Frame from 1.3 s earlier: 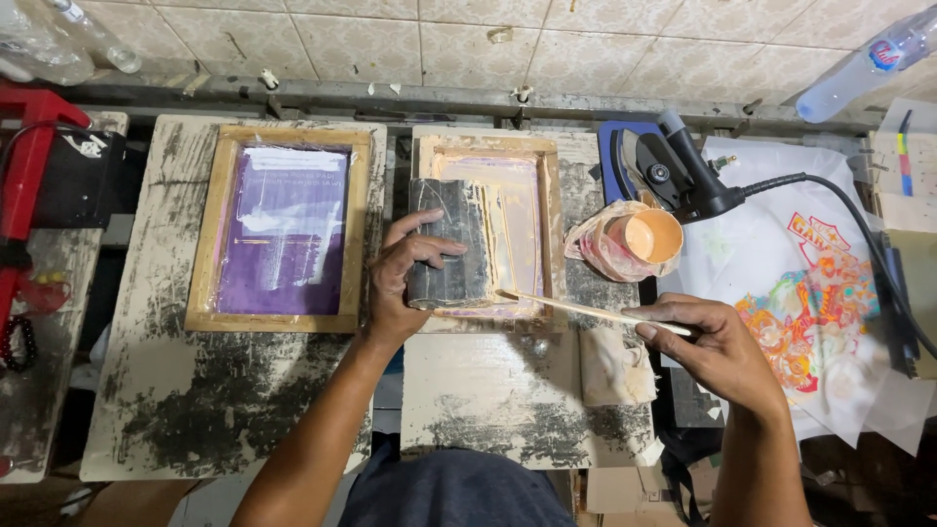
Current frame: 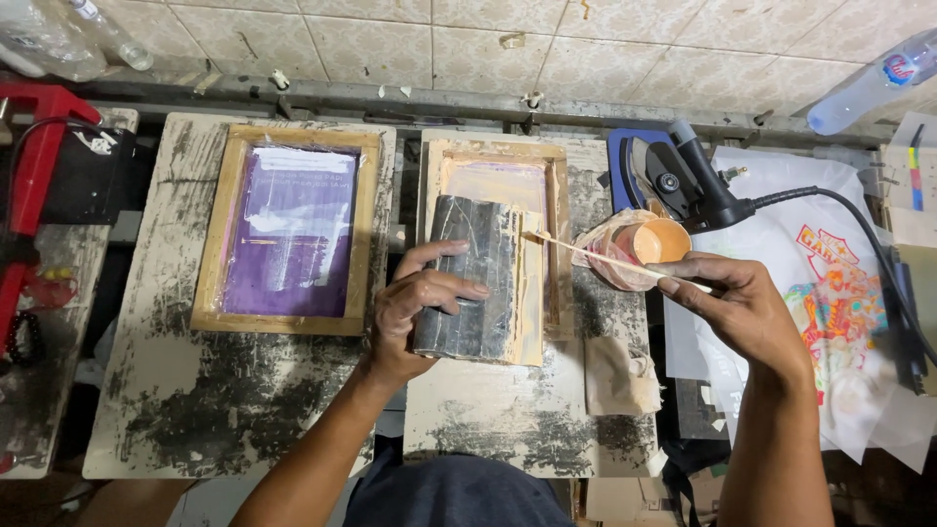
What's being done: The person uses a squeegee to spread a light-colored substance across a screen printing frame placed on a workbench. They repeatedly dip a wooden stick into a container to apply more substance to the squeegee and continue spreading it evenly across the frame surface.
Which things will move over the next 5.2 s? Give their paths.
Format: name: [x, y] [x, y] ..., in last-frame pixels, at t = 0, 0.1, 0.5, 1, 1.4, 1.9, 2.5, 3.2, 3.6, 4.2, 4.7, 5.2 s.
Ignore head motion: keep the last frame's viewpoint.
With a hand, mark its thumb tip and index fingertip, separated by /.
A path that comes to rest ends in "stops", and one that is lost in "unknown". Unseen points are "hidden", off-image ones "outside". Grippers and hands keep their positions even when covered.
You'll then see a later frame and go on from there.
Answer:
dark paint-stained squeegee: [477, 281] [478, 284] [459, 269] [428, 255] [428, 256] [425, 254] [426, 242] [401, 250] [383, 239] [384, 237] [386, 241] [451, 276]
flat wooden stick: [618, 262] [614, 255] [599, 243] [552, 256] [518, 266] [515, 263] [606, 279] [518, 269] [478, 235] [469, 236] [497, 294] [658, 268]
left hand: [454, 333]/[461, 307] [447, 316]/[460, 309] [461, 295]/[426, 292] [419, 257]/[391, 271] [416, 256]/[390, 271] [415, 255]/[388, 269] [431, 257]/[403, 234] [391, 255]/[356, 243] [371, 244]/[334, 238] [374, 245]/[340, 238] [375, 245]/[339, 238] [446, 266]/[399, 250]
right hand: [665, 288]/[653, 272] [664, 279]/[654, 268] [618, 264]/[620, 247] [569, 287]/[576, 278] [533, 288]/[530, 273] [521, 295]/[516, 284] [632, 323]/[627, 305] [532, 306]/[531, 287] [487, 276]/[485, 250] [481, 287]/[473, 255] [513, 327]/[503, 302] [662, 281]/[667, 291]

